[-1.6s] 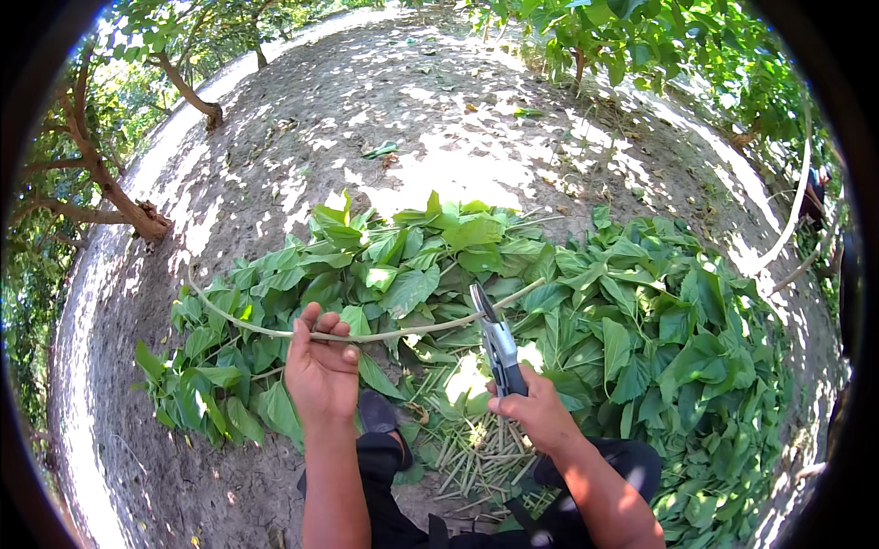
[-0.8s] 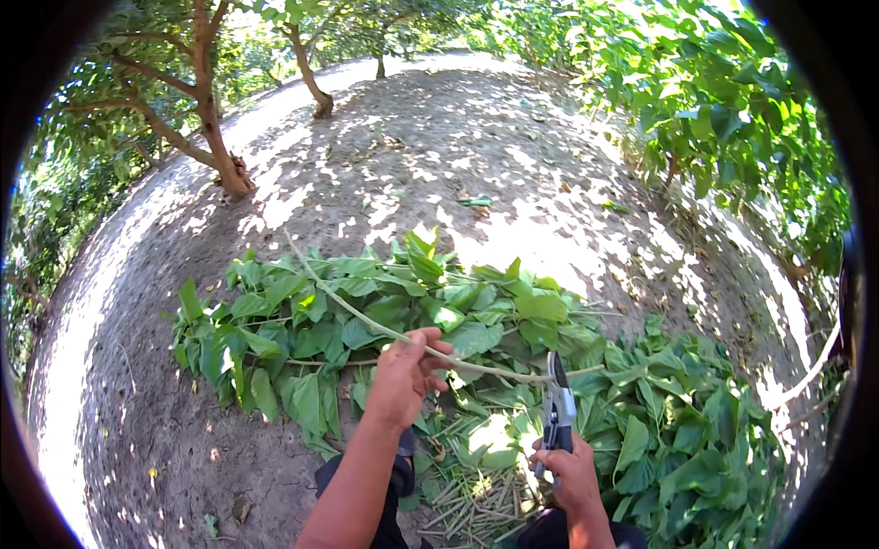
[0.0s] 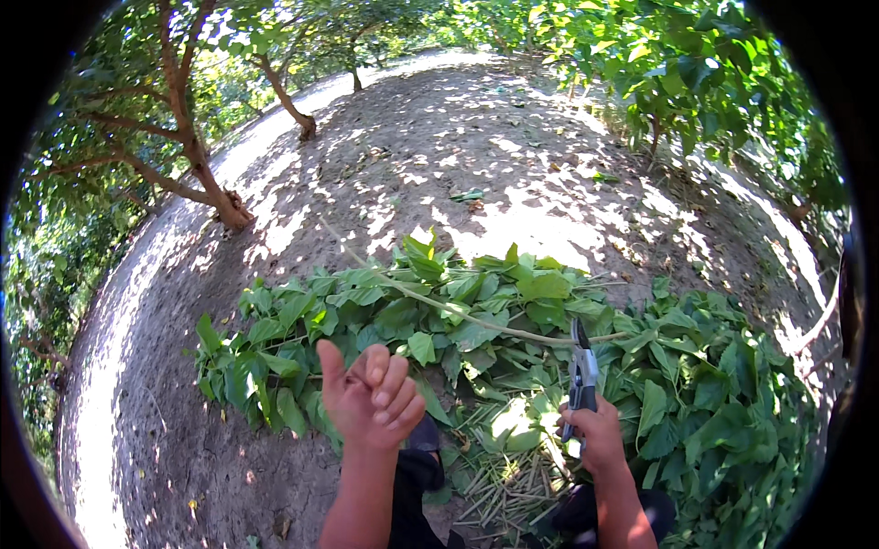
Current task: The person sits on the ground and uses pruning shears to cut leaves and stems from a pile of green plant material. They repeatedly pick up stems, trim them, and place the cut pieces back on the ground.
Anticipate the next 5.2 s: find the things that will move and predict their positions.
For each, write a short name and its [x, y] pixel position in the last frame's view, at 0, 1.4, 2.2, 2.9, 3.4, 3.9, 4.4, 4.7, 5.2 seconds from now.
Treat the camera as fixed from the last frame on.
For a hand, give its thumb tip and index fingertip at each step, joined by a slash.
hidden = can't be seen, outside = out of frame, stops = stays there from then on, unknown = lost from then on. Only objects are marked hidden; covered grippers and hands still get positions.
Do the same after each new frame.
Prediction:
pruning shears: [584, 368] [578, 362] [583, 361] [586, 363] [552, 376] [552, 377] [552, 381] [549, 382] [529, 395]
long bare green stem: [460, 313] [500, 328] [503, 324] [503, 328] [458, 360] [457, 359] [458, 361] [453, 360] [405, 349]
left hand: [324, 343]/[371, 382] outside outside [517, 503]/[545, 473] [423, 344]/[437, 344] [430, 346]/[438, 344] [431, 348]/[438, 345] [427, 346]/[436, 343] [419, 342]/[426, 337]
right hand: [570, 413]/[569, 407] [560, 408]/[565, 410] [562, 403]/[573, 409] [567, 408]/[574, 411] [542, 425]/[552, 408] [538, 426]/[553, 407] [541, 426]/[550, 419] [540, 427]/[550, 421] [522, 445]/[524, 431]

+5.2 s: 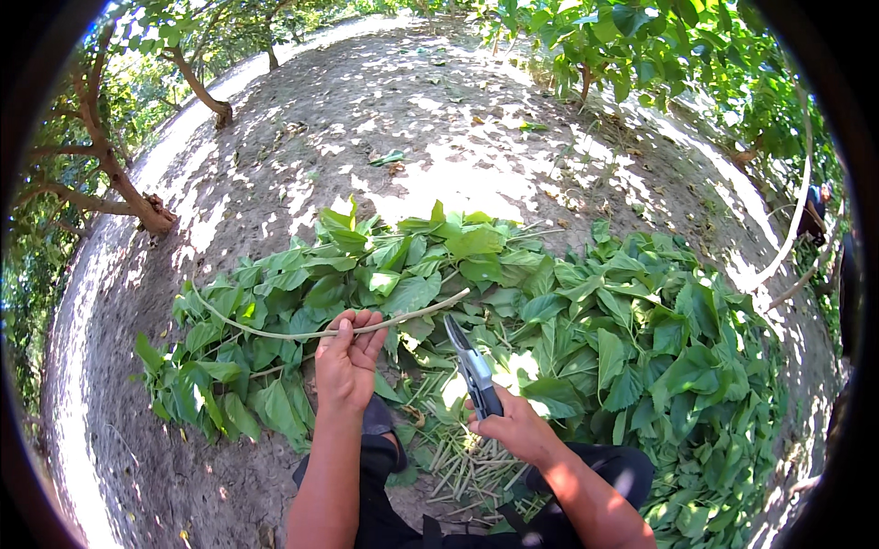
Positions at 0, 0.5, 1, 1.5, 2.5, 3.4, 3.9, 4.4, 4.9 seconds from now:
pruning shears: [474, 368] [471, 364] [473, 358] [484, 352] [494, 347] [475, 364] [465, 366] [473, 357] [477, 356]
long bare green stem: [330, 334] [351, 342] [357, 348] [363, 337] [380, 332] [330, 329] [347, 333] [355, 340] [359, 339]
left hand: [343, 323]/[350, 316] [387, 335]/[395, 326] [387, 339]/[396, 328] [377, 330]/[388, 319] [336, 326]/[345, 320] [327, 323]/[335, 316] [361, 329]/[370, 321] [383, 336]/[391, 330] [382, 335]/[391, 328]
right hand: [474, 424]/[475, 407] [467, 422]/[468, 402] [469, 414]/[470, 403] [475, 413]/[481, 401] [485, 401]/[494, 394] [473, 422]/[474, 410] [461, 426]/[463, 410] [466, 417]/[466, 402] [470, 415]/[471, 400]

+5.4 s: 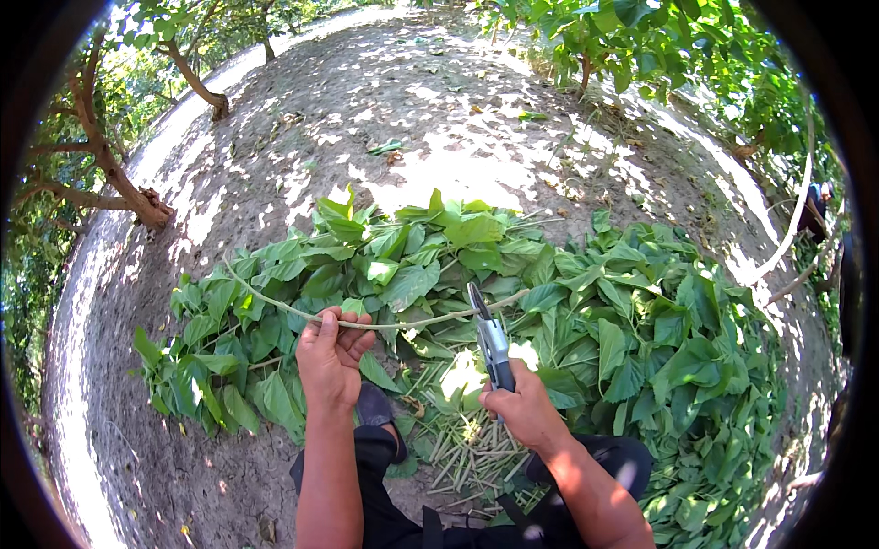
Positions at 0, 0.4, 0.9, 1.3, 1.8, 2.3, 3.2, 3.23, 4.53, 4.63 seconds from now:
pruning shears: [493, 339] [492, 343] [456, 364] [460, 354] [463, 353] [469, 353] [454, 367] [452, 367] [466, 351] [470, 349]
long bare green stem: [368, 327] [339, 320] [350, 323] [356, 326] [360, 328] [367, 326] [335, 320] [336, 320] [370, 329] [375, 326]
left hand: [326, 315]/[336, 312] [319, 316]/[327, 311] [347, 318]/[355, 313] [363, 321]/[373, 316] [364, 321]/[374, 318] [322, 317]/[332, 313] [329, 316]/[336, 309] [333, 316]/[340, 309] [367, 321]/[383, 319] [350, 319]/[366, 317]
right hand: [484, 394]/[491, 386] [483, 401]/[485, 391] [459, 426]/[455, 402] [459, 419]/[458, 394] [462, 417]/[461, 394] [466, 411]/[475, 383] [460, 427]/[459, 407] [459, 428]/[458, 408] [462, 409]/[463, 394] [462, 406]/[468, 394]

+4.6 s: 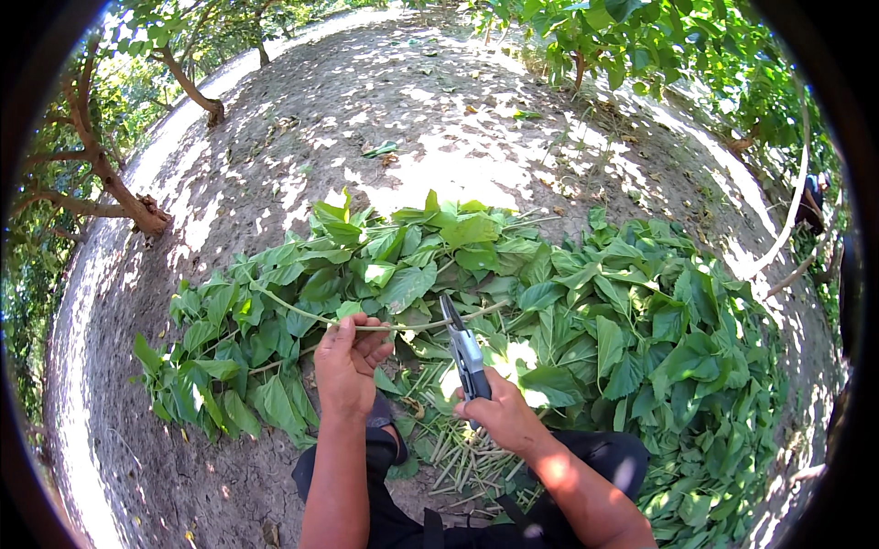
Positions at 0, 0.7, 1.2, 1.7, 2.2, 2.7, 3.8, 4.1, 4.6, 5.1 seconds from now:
pruning shears: [466, 349] [469, 351] [444, 368] [452, 355] [461, 352] [467, 350] [464, 354] [466, 353] [441, 370] [445, 360]
long bare green stem: [371, 328] [331, 323] [347, 326] [373, 340] [383, 332] [385, 332] [353, 330] [352, 329] [365, 324] [396, 336]
left hand: [347, 321]/[363, 319] [331, 320]/[338, 314] [359, 325]/[359, 317] [403, 338]/[405, 330] [346, 322]/[358, 320] [339, 321]/[351, 318] [335, 321]/[345, 319] [331, 319]/[340, 319] [351, 324]/[353, 320] [395, 333]/[396, 327]
right hand: [459, 406]/[465, 394] [464, 407]/[470, 393] [451, 430]/[449, 404] [455, 417]/[452, 398] [460, 406]/[463, 392] [467, 403]/[473, 388] [467, 409]/[463, 397] [469, 404]/[473, 390] [453, 431]/[448, 409] [449, 419]/[451, 399]

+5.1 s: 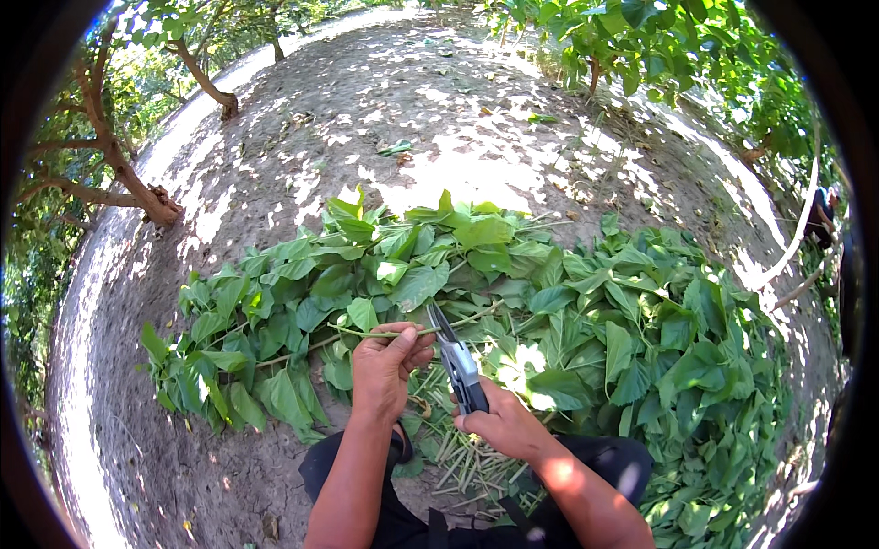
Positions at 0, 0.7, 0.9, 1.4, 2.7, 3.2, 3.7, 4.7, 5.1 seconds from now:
pruning shears: [457, 360] [459, 358] [460, 360] [483, 354] [598, 302] [587, 289] [577, 274] [557, 269] [553, 269]
left hand: [409, 331]/[409, 324] [411, 333]/[414, 328] [413, 334]/[414, 328] [417, 337]/[420, 336] [471, 414]/[464, 396] [452, 324]/[443, 318] [406, 275]/[396, 270] [427, 248]/[414, 255] [414, 239]/[407, 237]
right hand: [459, 418]/[461, 398] [458, 417]/[463, 392] [461, 417]/[467, 390] [481, 409]/[488, 382] [588, 360]/[587, 342] [575, 329]/[580, 323] [567, 304]/[573, 299] [549, 294]/[555, 292] [547, 292]/[552, 292]

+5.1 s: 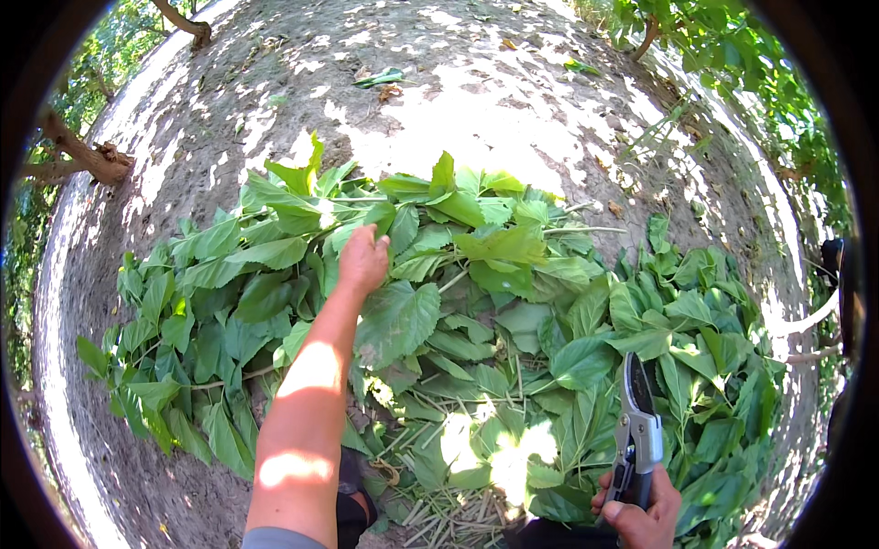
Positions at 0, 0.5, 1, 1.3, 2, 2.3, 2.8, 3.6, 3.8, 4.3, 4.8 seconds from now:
pruning shears: [637, 435] [645, 443] [661, 469] [622, 524] outside outside outside [477, 532] [449, 513] [460, 516] hidden
leafy green shoot: [354, 203] [329, 211] [370, 339] [409, 475] outside [482, 538] [357, 544] [291, 436] [287, 381] [198, 525] [193, 534]
left hand: [387, 240]/[377, 233] [315, 228]/[319, 215] [248, 338]/[251, 325] [287, 467]/[297, 463] outside outside outside outside/[363, 547] outside outside outside
right hand: [615, 500]/[619, 476] [621, 510]/[624, 486] [632, 525]/[628, 509] outside/[585, 532] outside outside outside outside/[481, 522] [457, 542]/[476, 511] [463, 536]/[485, 516] [429, 536]/[454, 516]

